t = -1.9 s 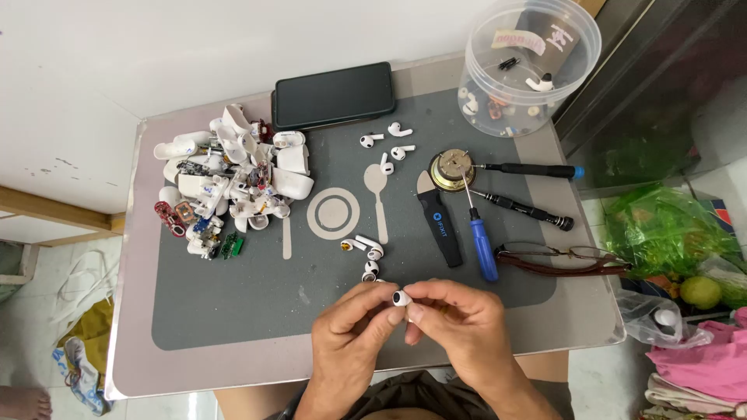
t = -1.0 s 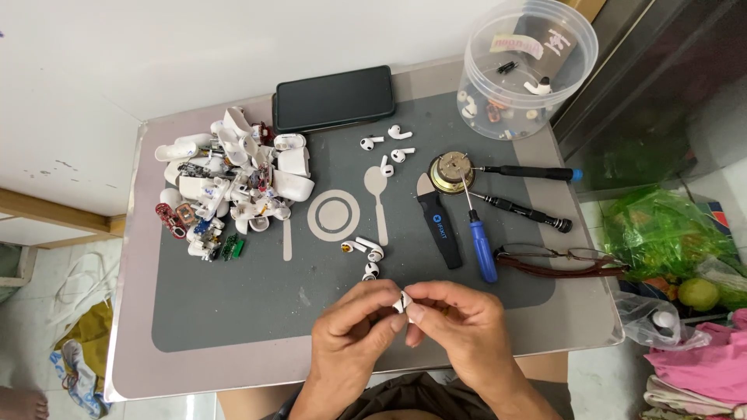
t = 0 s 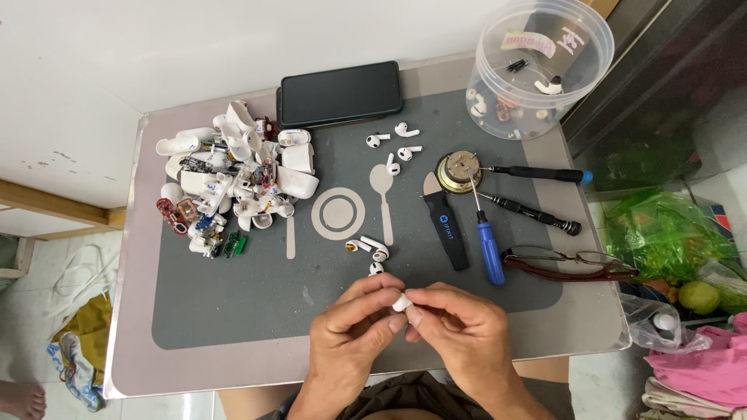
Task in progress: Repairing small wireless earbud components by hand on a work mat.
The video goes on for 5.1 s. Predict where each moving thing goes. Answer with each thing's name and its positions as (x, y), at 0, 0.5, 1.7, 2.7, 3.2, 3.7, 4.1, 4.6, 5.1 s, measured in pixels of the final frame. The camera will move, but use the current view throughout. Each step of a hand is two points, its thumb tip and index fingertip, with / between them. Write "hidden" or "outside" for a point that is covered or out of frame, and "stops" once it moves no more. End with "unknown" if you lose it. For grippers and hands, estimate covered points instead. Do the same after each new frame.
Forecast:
left hand: (401, 324)/(401, 296) (401, 318)/(404, 294) (395, 307)/(403, 290) (407, 317)/(413, 293) stops

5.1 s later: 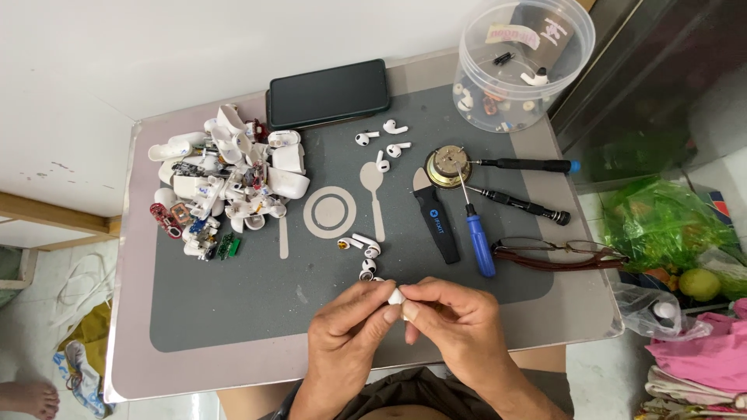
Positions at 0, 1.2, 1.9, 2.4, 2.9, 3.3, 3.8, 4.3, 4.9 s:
left hand: (397, 316)/(398, 286) (391, 308)/(399, 285) (378, 299)/(387, 275) (388, 307)/(393, 283) (390, 306)/(397, 284) (383, 302)/(386, 282) (388, 309)/(396, 287) (390, 307)/(398, 288) (384, 306)/(397, 291)
right hand: (408, 315)/(400, 296) (406, 308)/(398, 296) (410, 297)/(397, 287) (405, 302)/(394, 293) (408, 308)/(397, 291) (395, 314)/(391, 285) (411, 293)/(398, 302) (412, 299)/(402, 303) (411, 302)/(402, 298)

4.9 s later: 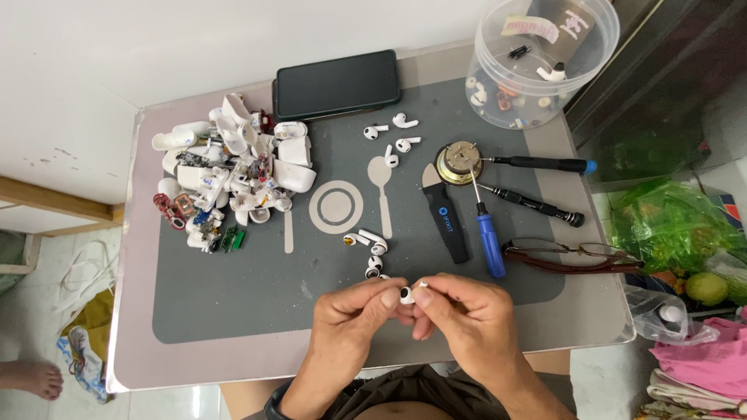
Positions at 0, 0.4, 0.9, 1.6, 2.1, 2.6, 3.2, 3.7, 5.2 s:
white wireless earbud: (407, 294) (409, 294) (415, 298) (420, 251) (371, 168) stops
open white earbud body: (354, 238) (354, 238) (354, 238) (354, 238) (354, 238) (354, 238) (353, 243) (403, 309) (434, 277)
left hand: (393, 301)/(406, 286) (395, 302)/(403, 281) (404, 311)/(410, 291) (391, 311)/(402, 290) (392, 307)/(404, 292) (332, 314)/(336, 285) (345, 251)/(352, 239) (398, 321)/(407, 284) (351, 277)/(346, 279)
right hand: (420, 298)/(411, 294) (420, 297)/(410, 295) (426, 292)/(414, 300) (435, 249)/(422, 253) unknown

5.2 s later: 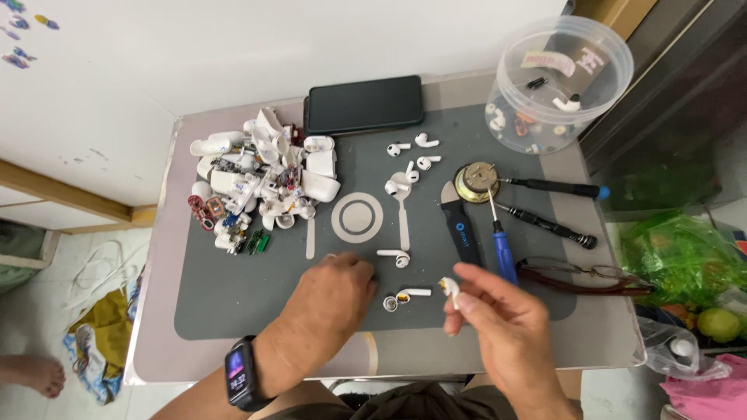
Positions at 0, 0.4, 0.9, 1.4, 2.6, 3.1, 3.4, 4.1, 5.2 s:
open white earbud body: (451, 289) (428, 294) (429, 293) (428, 298) (421, 297) (425, 304) (425, 306) (421, 304) (422, 301)
white earbud cap: hidden (387, 283) (420, 287) (421, 295) (416, 294) (422, 302) (422, 305) (418, 301) (420, 297)
left hand: (369, 288)/(364, 289) (386, 298)/(391, 280) (420, 302)/(427, 280) (420, 312)/(426, 284) (407, 300)/(418, 286) (406, 302)/(420, 285) (409, 309)/(424, 293) (407, 309)/(421, 294) (409, 303)/(418, 286)
right hand: (466, 305)/(458, 271) (442, 311)/(433, 283) (437, 311)/(432, 283) (438, 310)/(431, 291) (428, 315)/(426, 296) (429, 323)/(432, 303) (428, 326)/(432, 305) (429, 322)/(427, 306) (428, 320)/(428, 304)

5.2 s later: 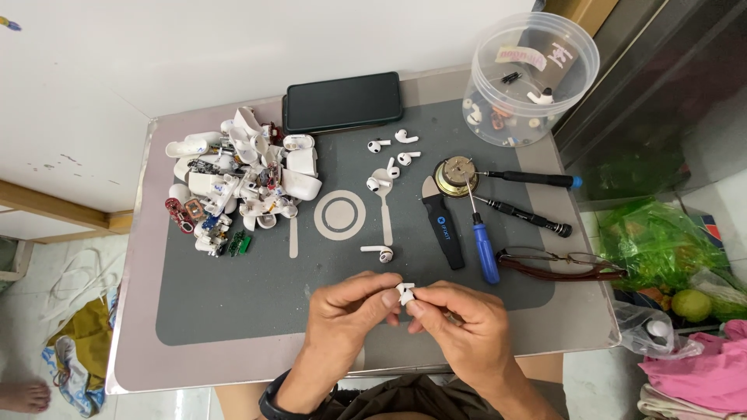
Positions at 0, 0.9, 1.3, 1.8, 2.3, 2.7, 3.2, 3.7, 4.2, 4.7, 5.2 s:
left hand: (392, 298)/(401, 281) (394, 300)/(405, 287) (394, 300)/(406, 285) (401, 306)/(409, 279) (399, 308)/(408, 284) (402, 309)/(409, 286) (410, 303)/(418, 286) (407, 306)/(416, 289) (403, 307)/(412, 288) stops
right hand: (412, 314)/(411, 298) (416, 311)/(413, 298) (416, 311)/(413, 298) (418, 308)/(417, 296) (419, 313)/(417, 299) (424, 309)/(416, 305) (430, 305)/(420, 299) (429, 306)/(419, 304) (427, 310)/(417, 310) stops

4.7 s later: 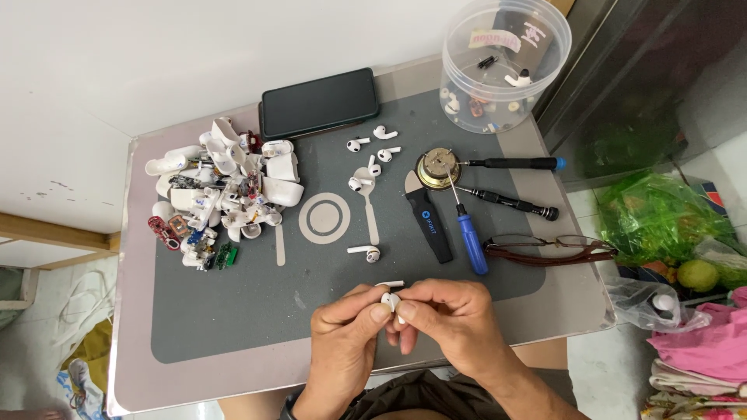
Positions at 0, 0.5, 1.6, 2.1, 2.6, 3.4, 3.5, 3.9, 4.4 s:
open white earbud body: (392, 302) (391, 296) (395, 296) (387, 289) (384, 299) (379, 296) (379, 292) (374, 289) (383, 295)
white earbud cap: (386, 300) (386, 295) (390, 293) (383, 287) (379, 295) (376, 294) (376, 289) (371, 289) (380, 294)
left hand: (385, 309)/(391, 292) (386, 309)/(387, 287) (384, 304)/(393, 286) (383, 302)/(386, 282) (375, 308)/(381, 287) (377, 307)/(377, 286) (377, 304)/(377, 284) (380, 304)/(375, 280) (377, 306)/(383, 288)
right hand: (403, 311)/(394, 313) (402, 309)/(394, 302) (406, 303)/(393, 293) (397, 305)/(389, 286) (392, 313)/(384, 294) (387, 306)/(379, 290) (387, 302)/(379, 288) (386, 303)/(380, 287) (386, 313)/(391, 311)

